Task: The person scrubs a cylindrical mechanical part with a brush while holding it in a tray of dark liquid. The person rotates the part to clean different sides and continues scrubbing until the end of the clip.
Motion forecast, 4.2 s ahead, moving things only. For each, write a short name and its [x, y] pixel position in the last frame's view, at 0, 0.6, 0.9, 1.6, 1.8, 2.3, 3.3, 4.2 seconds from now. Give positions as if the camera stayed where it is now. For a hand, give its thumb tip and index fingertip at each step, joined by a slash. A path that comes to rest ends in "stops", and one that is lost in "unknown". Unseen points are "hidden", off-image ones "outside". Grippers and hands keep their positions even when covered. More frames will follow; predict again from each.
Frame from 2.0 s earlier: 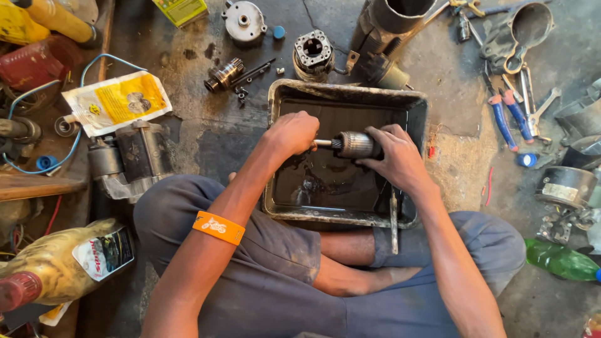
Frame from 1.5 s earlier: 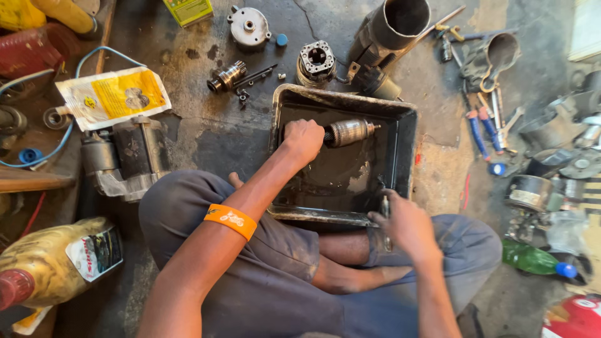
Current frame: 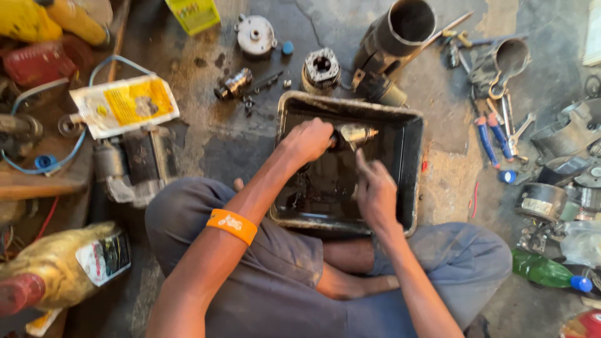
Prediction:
small grimy scrubbing brush: [360, 160] [377, 147] [355, 160] [367, 168] [353, 176] [371, 143] [375, 155] [361, 158]
right hand: [367, 170]/[362, 146] [374, 168]/[370, 144] [364, 171]/[360, 146] [374, 186]/[372, 165] [362, 190]/[358, 174] [370, 168]/[367, 142] [374, 164]/[373, 143] [369, 165]/[365, 139]

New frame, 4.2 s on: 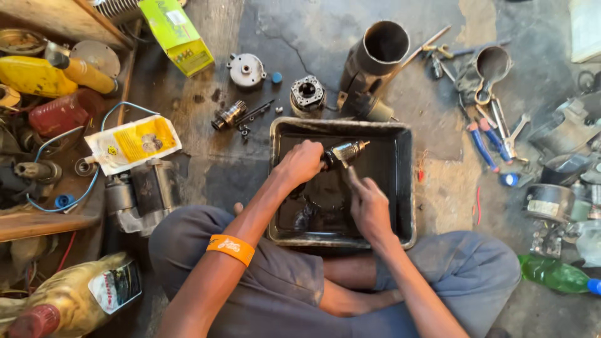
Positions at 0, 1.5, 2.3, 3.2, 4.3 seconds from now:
small grimy scrubbing brush: [351, 175] [365, 158] [375, 189] [364, 165] [361, 182]
right hand: [362, 181]/[355, 156] [370, 176]/[368, 161] [379, 195]/[371, 179] [363, 188]/[359, 164] [366, 190]/[357, 175]

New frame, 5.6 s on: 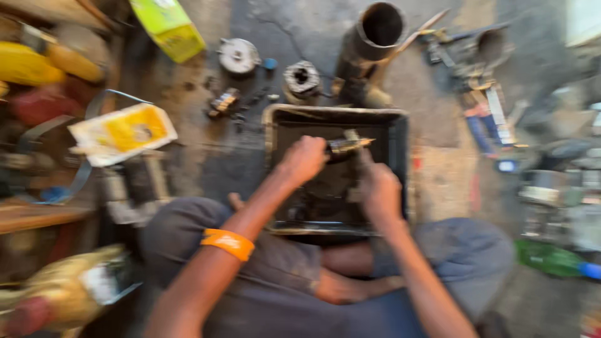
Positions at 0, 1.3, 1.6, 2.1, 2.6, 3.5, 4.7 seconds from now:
cylindrical metal armature with shaft: [345, 146] [347, 145] [347, 135] [342, 148] [345, 144] [345, 148] [340, 138]
small grimy scrubbing brush: [362, 159] [363, 156] [364, 154] [352, 171] [346, 187] [351, 167] [368, 148]
right hand: [359, 178]/[358, 155] [362, 173]/[359, 152] [363, 183]/[355, 167] [365, 178]/[360, 167] [361, 196]/[359, 183] [365, 179]/[361, 153] [361, 167]/[361, 144]

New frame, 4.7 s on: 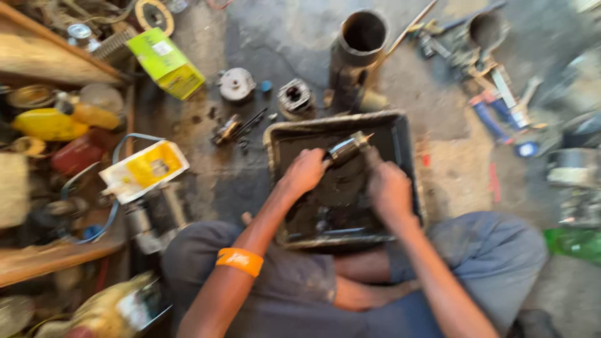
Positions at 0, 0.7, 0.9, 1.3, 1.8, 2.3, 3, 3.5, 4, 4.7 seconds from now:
cylindrical metal armature with shaft: [345, 149] [349, 153] [347, 153] [348, 159] [344, 155] [345, 148] [351, 161] [344, 153] [348, 157] [351, 155]
small grimy scrubbing brush: [370, 157] [378, 163] [372, 161] [373, 166] [370, 159] [365, 169] [374, 191] [348, 177] stops
left hand: [328, 165]/[321, 160] [328, 166]/[323, 160] [328, 166]/[322, 162] [328, 165]/[323, 163] [323, 166]/[319, 165] [330, 164]/[324, 173] [327, 168]/[323, 158] stops
right hand: [366, 178]/[361, 155] [380, 177]/[379, 156] [376, 176]/[372, 155] [375, 173]/[372, 153] [379, 178]/[372, 158] [364, 182]/[359, 159] [376, 198]/[371, 186] [361, 185]/[351, 162] [361, 192]/[353, 170] [360, 190]/[350, 170]

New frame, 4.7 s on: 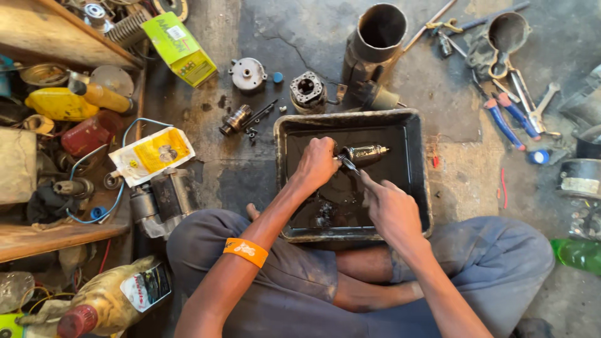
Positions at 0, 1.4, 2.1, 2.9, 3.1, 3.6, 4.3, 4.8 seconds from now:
cylindrical metal armature with shaft: [362, 153] [362, 146] [360, 147] [364, 153] [365, 151] [367, 153] [372, 159] [371, 148]
small grimy scrubbing brush: [360, 176] [375, 169] [375, 191] [368, 168] [381, 165] [367, 165] [392, 178] [390, 159]
left hand: [339, 161]/[332, 152] [345, 158]/[337, 155] [335, 155]/[336, 153] [339, 151]/[340, 154] [340, 152]/[340, 154] [344, 155]/[345, 155] [346, 152]/[348, 151] [353, 158]/[346, 156]
right hand: [369, 189]/[361, 168] [374, 182]/[367, 155] [383, 201]/[374, 182] [381, 177]/[374, 154] [380, 177]/[374, 157] [369, 180]/[364, 161] [389, 185]/[383, 166] [393, 178]/[387, 156]

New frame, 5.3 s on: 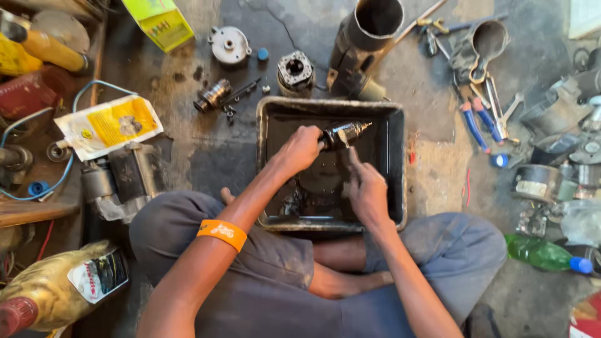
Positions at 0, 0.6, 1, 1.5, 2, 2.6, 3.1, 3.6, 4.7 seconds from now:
small grimy scrubbing brush: [352, 155] [354, 154] [360, 148] [353, 157] [350, 155] [351, 150] [377, 145] [376, 147] [373, 140]
right hand: [365, 164]/[361, 161] [364, 162]/[361, 139] [361, 169]/[353, 151] [359, 164]/[355, 141] [353, 170]/[349, 150] [356, 167]/[352, 146] [369, 167]/[362, 150] [370, 169]/[364, 153] [367, 169]/[364, 165]

